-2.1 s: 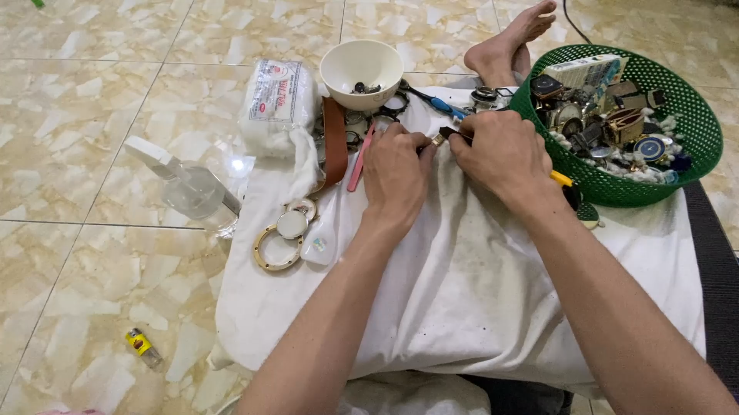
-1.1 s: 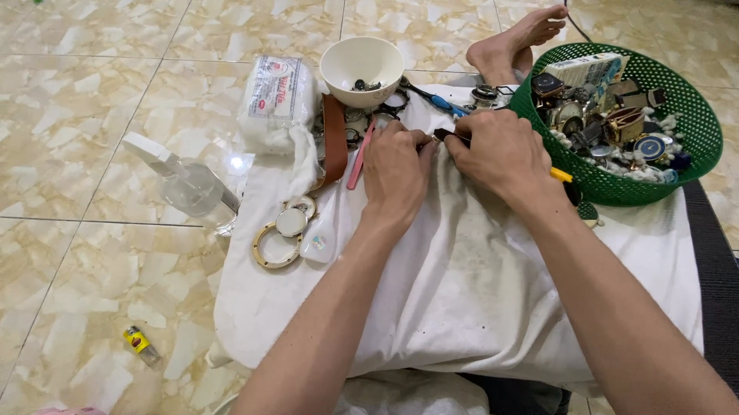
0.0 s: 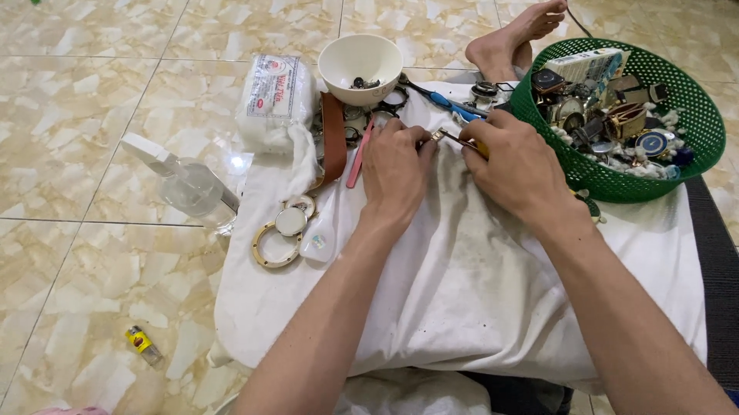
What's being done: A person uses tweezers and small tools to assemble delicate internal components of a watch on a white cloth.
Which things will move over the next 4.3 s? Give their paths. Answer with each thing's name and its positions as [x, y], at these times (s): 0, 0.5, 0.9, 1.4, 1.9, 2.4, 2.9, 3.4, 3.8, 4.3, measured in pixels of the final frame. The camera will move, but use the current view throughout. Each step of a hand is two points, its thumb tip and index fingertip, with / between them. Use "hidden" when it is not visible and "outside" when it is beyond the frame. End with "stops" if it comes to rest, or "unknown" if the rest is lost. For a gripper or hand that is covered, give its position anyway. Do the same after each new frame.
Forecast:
yellow utility knife: [468, 144] [449, 134] stops
right hand: [469, 148]/[464, 139] [460, 137]/[459, 144] [454, 137]/[456, 143] [455, 138]/[455, 143] [457, 134]/[459, 144] [453, 138]/[455, 143] [454, 136]/[454, 139] [453, 138]/[452, 139] [456, 134]/[453, 142] [462, 134]/[459, 144]

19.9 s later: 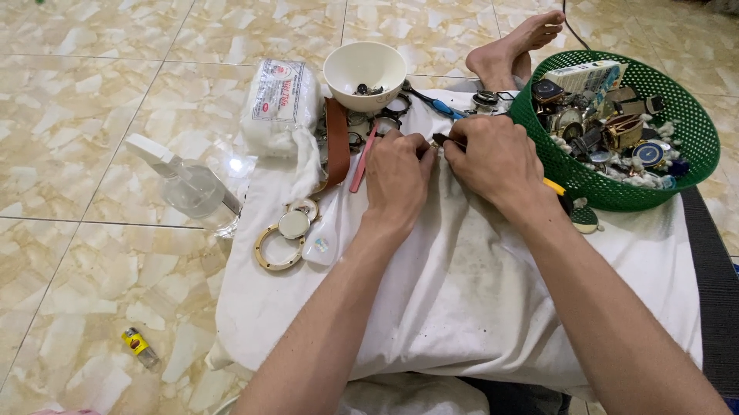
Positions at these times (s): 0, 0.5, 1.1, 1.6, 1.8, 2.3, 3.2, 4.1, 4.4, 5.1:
yellow utility knife: [445, 141] [442, 140] [441, 141] [441, 140] [442, 138] [443, 139] [460, 130] [449, 138] stops
right hand: [455, 144]/[457, 146] [453, 146]/[454, 145] [451, 145]/[450, 145] [448, 141]/[451, 144] [453, 142]/[452, 143] [451, 143]/[453, 143] [471, 137]/[467, 135] [457, 144]/[457, 138] stops

